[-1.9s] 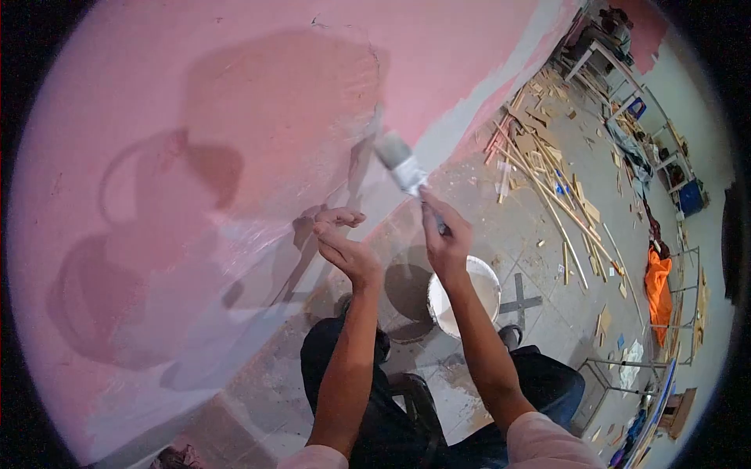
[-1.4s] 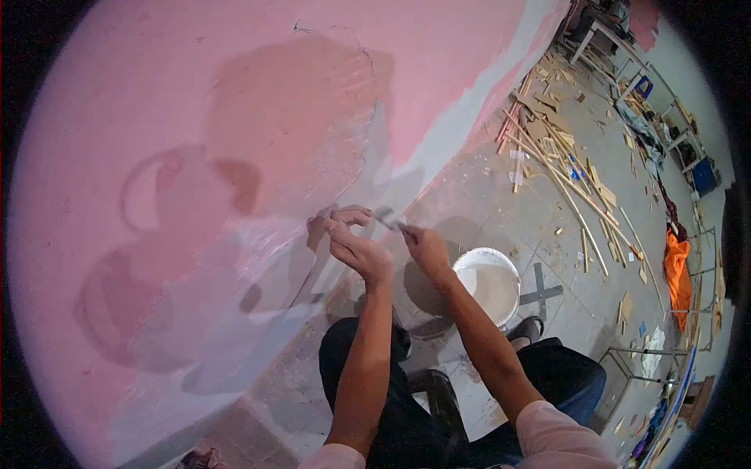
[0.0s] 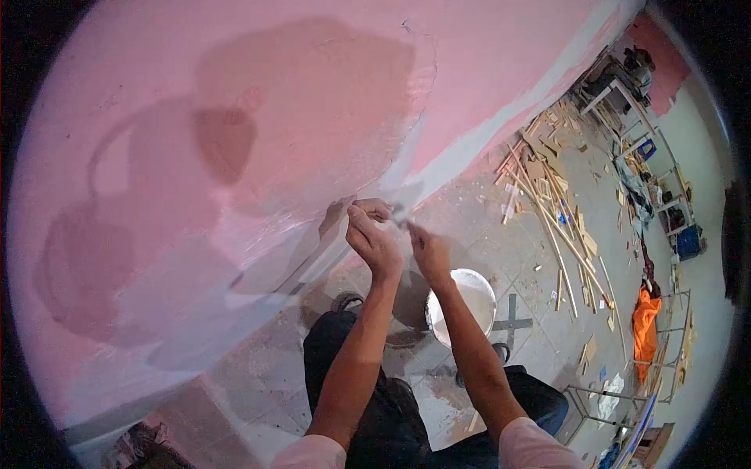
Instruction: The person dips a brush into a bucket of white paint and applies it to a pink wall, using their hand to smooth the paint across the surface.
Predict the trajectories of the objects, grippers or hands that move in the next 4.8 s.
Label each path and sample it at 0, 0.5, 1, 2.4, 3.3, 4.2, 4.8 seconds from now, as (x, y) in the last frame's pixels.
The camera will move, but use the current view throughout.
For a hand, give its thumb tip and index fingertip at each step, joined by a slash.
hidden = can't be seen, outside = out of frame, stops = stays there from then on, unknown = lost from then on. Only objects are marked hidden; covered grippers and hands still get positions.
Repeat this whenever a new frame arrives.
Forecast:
flat paintbrush: (404, 222) (438, 136) (429, 161) (604, 313) (604, 383) (584, 394) (585, 395)
left hand: (352, 208)/(383, 214) (351, 209)/(385, 213) (353, 208)/(385, 213) (412, 257)/(429, 265) (596, 398)/(594, 386) (597, 403)/(595, 383) (595, 402)/(592, 390)
right hand: (412, 233)/(409, 221) (454, 185)/(453, 161) (447, 190)/(444, 169) (601, 337)/(587, 329) (594, 396)/(579, 406) (578, 405)/(558, 409) (579, 400)/(562, 412)

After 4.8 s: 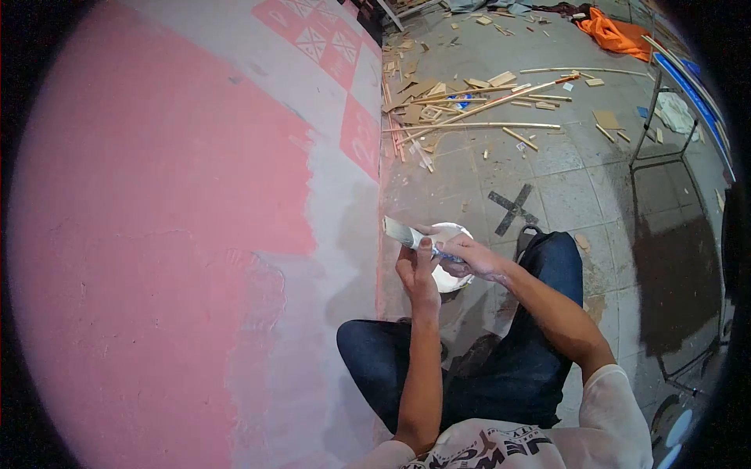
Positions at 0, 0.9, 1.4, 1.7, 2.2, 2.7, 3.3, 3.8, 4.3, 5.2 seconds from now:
flat paintbrush: (419, 242) (403, 213) (442, 261) (443, 265) (446, 265) (448, 266) (442, 263) (453, 261) (454, 258) (450, 255)
left hand: (422, 237)/(425, 230) (342, 235)/(359, 247) (329, 231)/(348, 218) (321, 252)/(331, 242) (323, 250)/(331, 244) (316, 252)/(322, 245) stops
right hand: (440, 243)/(441, 267) (418, 225)/(411, 242) (459, 272)/(448, 258) (450, 267)/(447, 264) (454, 269)/(450, 262) (452, 270)/(449, 264) (446, 261)/(451, 262) (453, 260)/(453, 257) stops

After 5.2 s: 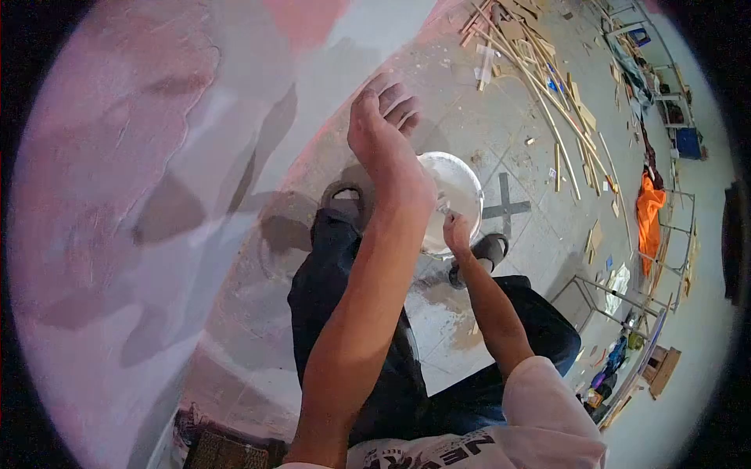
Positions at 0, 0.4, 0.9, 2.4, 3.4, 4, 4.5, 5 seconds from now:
flat paintbrush: (446, 208) (446, 209) (449, 205) (445, 214) (598, 304) (503, 246) (383, 61) (384, 79)
left hand: (372, 90)/(384, 76) (370, 91)/(383, 75) (362, 90)/(374, 75) (333, 88)/(346, 72) (373, 90)/(388, 75) (253, 130)/(278, 121) (183, 142)/(211, 125) (205, 132)/(230, 114)
right hand: (446, 215)/(446, 219) (445, 207)/(445, 212) (444, 213)/(445, 216) (452, 225)/(443, 225) (569, 334)/(595, 326) (497, 290)/(514, 269) (427, 142)/(433, 77) (415, 140)/(416, 93)

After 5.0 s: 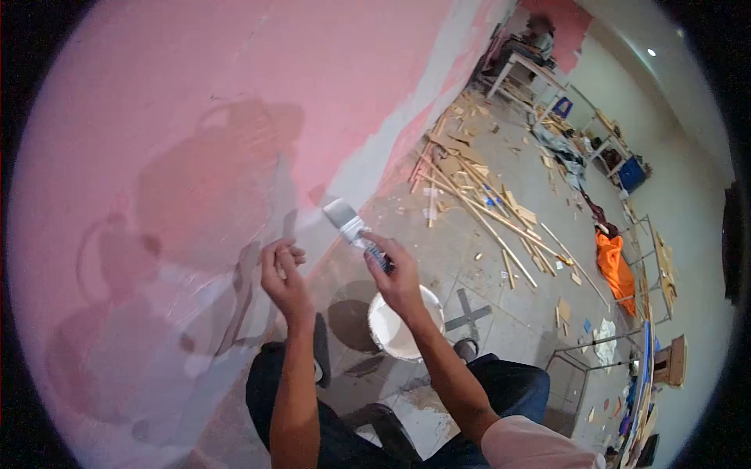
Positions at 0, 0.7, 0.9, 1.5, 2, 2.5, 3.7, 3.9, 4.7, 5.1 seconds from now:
flat paintbrush: (356, 231) (351, 222) (341, 215) (325, 187) (320, 195) (316, 202) (315, 188) (328, 242) (327, 249) (337, 157)
left hand: (282, 248)/(292, 243) (273, 244)/(285, 240) (253, 251)/(274, 243) (264, 258)/(289, 253) (254, 258)/(287, 251) (251, 257)/(283, 248) (249, 257)/(280, 250) (249, 256)/(279, 250) (258, 253)/(288, 249) (259, 255)/(289, 250)
right hand: (371, 256)/(369, 236) (366, 247)/(363, 225) (357, 241)/(353, 220) (341, 215)/(338, 191) unknown

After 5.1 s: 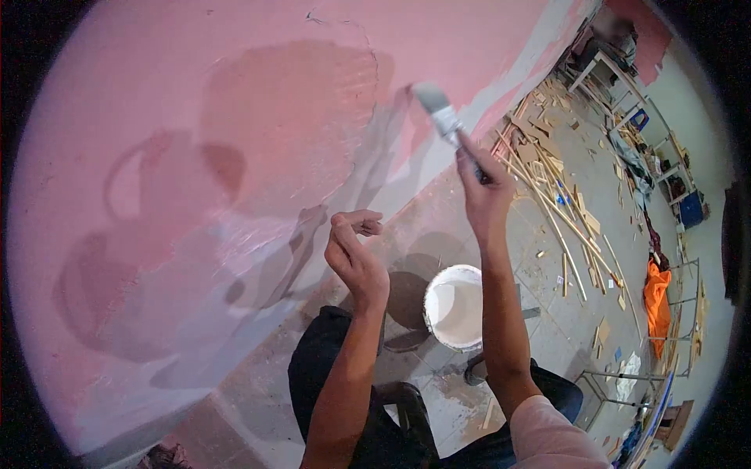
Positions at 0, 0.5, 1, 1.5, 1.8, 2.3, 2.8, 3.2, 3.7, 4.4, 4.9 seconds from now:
flat paintbrush: (446, 121) (400, 209) (422, 133) (432, 138) (433, 164) (412, 190) (401, 227) (473, 105) (400, 215) (394, 168) (401, 197)
left hand: (337, 219)/(373, 219) (347, 215)/(381, 216) (343, 220)/(378, 220) (332, 217)/(370, 217) (328, 218)/(367, 218) (323, 216)/(361, 216) (328, 214)/(366, 214) (335, 215)/(373, 214) (429, 204)/(451, 212) (469, 220)/(471, 226) (475, 220)/(476, 226)
right hand: (459, 157)/(460, 134) (410, 222)/(406, 208) (432, 174)/(436, 147) (439, 181)/(440, 156) (451, 199)/(450, 175) (425, 220)/(423, 203) (411, 233)/(406, 225) (482, 153)/(487, 125) (418, 227)/(414, 215) (399, 197)/(403, 175) (416, 213)/(414, 206)

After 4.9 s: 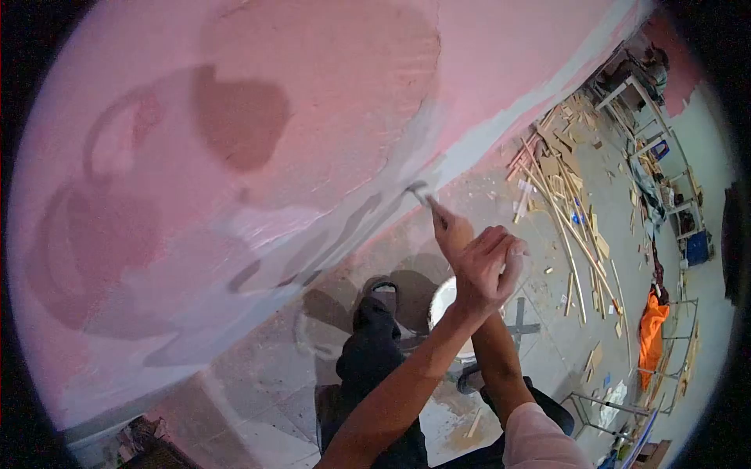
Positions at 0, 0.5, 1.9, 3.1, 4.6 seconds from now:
flat paintbrush: (425, 197) (449, 137) (457, 163) (427, 179) (525, 319)
left hand: (515, 245)/(515, 252) (498, 233)/(511, 244) (483, 226)/(497, 221) (474, 224)/(491, 218) (557, 262)/(556, 269)
right hand: (438, 217)/(437, 209) (468, 179)/(464, 162) (476, 187)/(470, 172) (453, 226)/(453, 207) (526, 323)/(521, 314)

